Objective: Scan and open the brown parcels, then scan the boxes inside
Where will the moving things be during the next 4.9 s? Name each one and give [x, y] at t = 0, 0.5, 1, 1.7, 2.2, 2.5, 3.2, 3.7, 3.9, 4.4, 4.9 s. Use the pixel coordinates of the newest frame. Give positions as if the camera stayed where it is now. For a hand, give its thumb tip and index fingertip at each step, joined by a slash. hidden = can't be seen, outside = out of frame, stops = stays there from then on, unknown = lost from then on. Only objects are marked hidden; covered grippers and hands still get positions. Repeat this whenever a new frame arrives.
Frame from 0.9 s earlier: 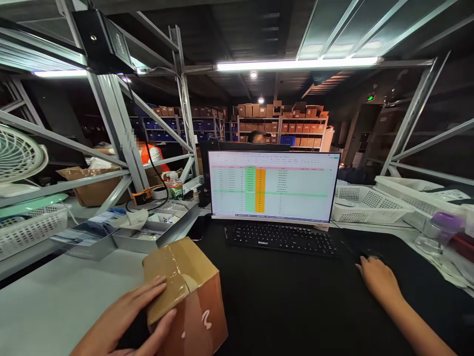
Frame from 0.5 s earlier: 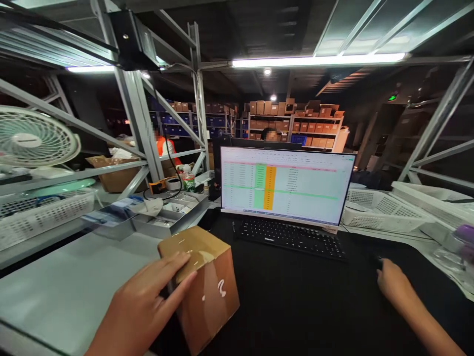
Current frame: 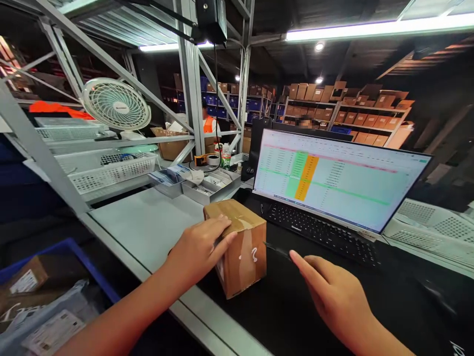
brown cardboard parcel: [238, 245] [235, 246] [230, 250] [203, 261] [199, 258] [202, 256] [209, 261] [209, 261] [210, 263] [216, 266] [212, 264]
black utility knife: [283, 253] [264, 250] [292, 251] [231, 244] [212, 224] [237, 182] [237, 211] [252, 216] [254, 217] [260, 228] [274, 231]
left hand: [236, 235]/[232, 225] [232, 239]/[231, 231] [222, 252]/[224, 239] [192, 282]/[196, 267] [184, 283]/[190, 270] [186, 288]/[186, 273] [217, 236]/[216, 216] unknown
right hand: [315, 274]/[291, 253] [295, 270]/[270, 250] [325, 270]/[301, 247] [250, 235]/[242, 235] [224, 209]/[226, 215] [244, 179]/[242, 185] [225, 224]/[232, 214] [235, 224]/[241, 216] [236, 224]/[240, 216] [243, 225]/[249, 221] [268, 230]/[263, 230]

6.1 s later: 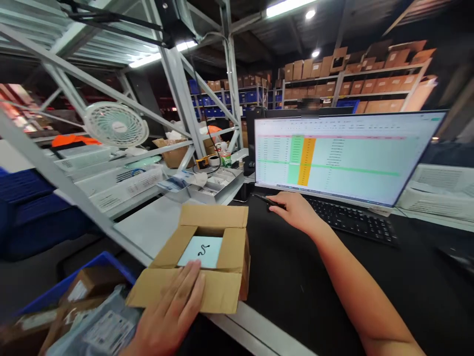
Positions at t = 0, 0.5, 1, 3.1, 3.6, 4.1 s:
brown cardboard parcel: [204, 262] [201, 264] [198, 266] hidden [199, 215] [199, 215]
black utility knife: [268, 201] [407, 237] [424, 261] stops
light blue product box: [201, 252] [201, 252] [201, 252] [316, 257] [315, 273] [315, 273]
right hand: [269, 207]/[261, 201] [378, 230]/[383, 226] [279, 234]/[269, 223] [302, 296]/[289, 278] outside outside

